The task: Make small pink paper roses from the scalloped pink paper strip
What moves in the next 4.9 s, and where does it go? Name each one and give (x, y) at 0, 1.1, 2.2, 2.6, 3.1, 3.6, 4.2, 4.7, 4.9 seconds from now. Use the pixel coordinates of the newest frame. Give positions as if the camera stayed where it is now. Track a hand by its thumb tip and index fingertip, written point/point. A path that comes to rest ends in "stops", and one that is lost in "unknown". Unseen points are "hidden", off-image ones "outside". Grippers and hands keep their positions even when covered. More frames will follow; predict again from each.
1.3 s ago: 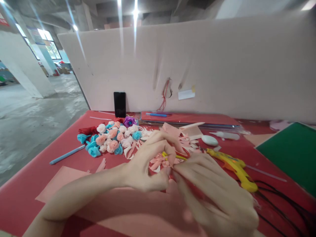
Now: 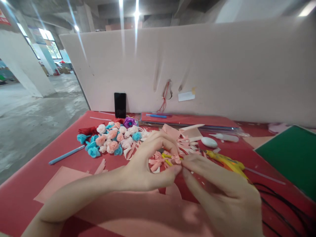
small pink paper rose: (177, 160) (179, 164) (182, 162) (182, 163) (182, 166) (186, 164) (183, 166) stops
left hand: (180, 165)/(175, 165) (180, 166)/(181, 169) (181, 163)/(182, 168) (181, 164)/(183, 169) (184, 171)/(185, 170) (184, 166)/(178, 167) (182, 164)/(178, 167) (183, 165)/(178, 169) (179, 164)/(179, 169)
right hand: (186, 163)/(180, 178) (185, 170)/(179, 179) (170, 169)/(171, 160) (172, 169)/(171, 160) (178, 171)/(174, 164) (185, 172)/(185, 166) (184, 172)/(180, 165) (187, 172)/(176, 169) (188, 174)/(177, 169)

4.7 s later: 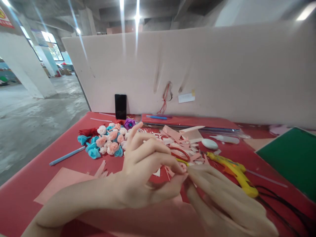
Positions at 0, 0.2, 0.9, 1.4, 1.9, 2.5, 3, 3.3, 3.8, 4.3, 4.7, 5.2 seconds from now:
small pink paper rose: (183, 168) (183, 168) (182, 168) (181, 168) (179, 170) (182, 170) (186, 180) (183, 184) (180, 184) (180, 180) (187, 168) (183, 159)
left hand: (183, 167)/(178, 171) (179, 166)/(179, 171) (173, 162)/(174, 172) (175, 165)/(174, 173) (173, 172)/(172, 180) (172, 159)/(182, 165) (183, 169)/(179, 180) (186, 176)/(178, 184) (189, 175)/(176, 186) (178, 163)/(177, 176) (182, 169)/(189, 172) (180, 165)/(185, 163)

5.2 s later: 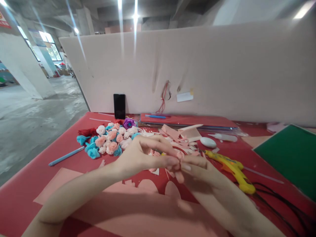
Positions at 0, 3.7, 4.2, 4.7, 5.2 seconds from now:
small pink paper rose: (180, 157) hidden (177, 152) (185, 157) (185, 168)
pink paper petal: hidden hidden (167, 144) (177, 152) (181, 161)
left hand: (177, 163)/(182, 161) (130, 169)/(129, 171) (166, 151)/(176, 141) (177, 156)/(184, 154) (183, 165)/(188, 159)

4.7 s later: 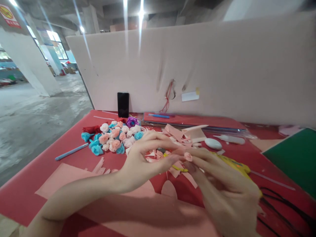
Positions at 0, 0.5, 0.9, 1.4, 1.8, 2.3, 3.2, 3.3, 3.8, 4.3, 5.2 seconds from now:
small pink paper rose: (188, 157) (188, 168) (188, 171) (184, 169) (182, 166) (190, 158) (181, 163) (181, 163) (178, 167) (180, 169) (167, 179)
pink paper petal: (180, 151) (184, 160) (186, 165) (182, 165) (181, 164) (184, 159) (182, 173) (181, 173) hidden hidden hidden
left hand: (180, 156)/(188, 154) (186, 165)/(192, 160) (193, 175)/(194, 166) (189, 172)/(189, 170) (187, 169)/(184, 167) (176, 152)/(181, 151) (188, 171)/(188, 166) (189, 171)/(188, 166) (187, 167)/(175, 172) (188, 170)/(178, 173) (173, 181)/(168, 180)
right hand: (185, 160)/(177, 161) (187, 164)/(178, 169) (185, 166)/(177, 176) (181, 166)/(178, 168) (180, 164)/(179, 169) (180, 162)/(181, 161) (172, 169)/(175, 171) (173, 169)/(175, 173) (172, 170)/(173, 171) (183, 171)/(179, 176) (177, 179)/(174, 191)

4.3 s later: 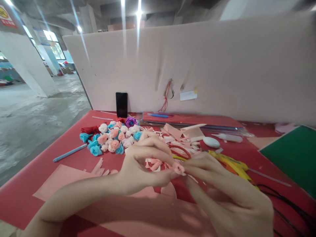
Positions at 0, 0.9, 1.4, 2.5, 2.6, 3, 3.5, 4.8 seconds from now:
small pink paper rose: (179, 169) (166, 178) (164, 179) (176, 170) (177, 169) (175, 168) (177, 171) (185, 179)
left hand: (187, 169)/(177, 172) (172, 180)/(167, 179) (167, 181)/(167, 183) (179, 172)/(176, 166) (175, 170)/(175, 165) (173, 168)/(178, 167) (177, 172)/(182, 168) (182, 188)/(192, 166)
right hand: (182, 170)/(178, 176) (176, 178)/(173, 190) (176, 181)/(173, 191) (182, 186)/(170, 179) (185, 183)/(175, 178) (183, 167)/(181, 171) (177, 168)/(176, 181) (184, 193)/(182, 192)

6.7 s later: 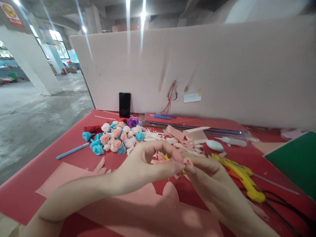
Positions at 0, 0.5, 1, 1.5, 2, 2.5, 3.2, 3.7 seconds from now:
small pink paper rose: (187, 163) (187, 164) (186, 166) (188, 165) (189, 162) (187, 164) (193, 168) (191, 176)
left hand: (185, 165)/(179, 165) (186, 164)/(180, 164) (187, 170)/(178, 171) (188, 168)/(178, 171) (185, 165)/(178, 167) (185, 168)/(175, 170) (186, 178)/(183, 185) (195, 185)/(186, 187)
right hand: (180, 162)/(174, 174) (179, 164)/(172, 174) (178, 164)/(174, 175) (185, 161)/(184, 172) (183, 163)/(178, 168) (185, 162)/(183, 171) (201, 171)/(189, 176) (200, 170)/(187, 173)

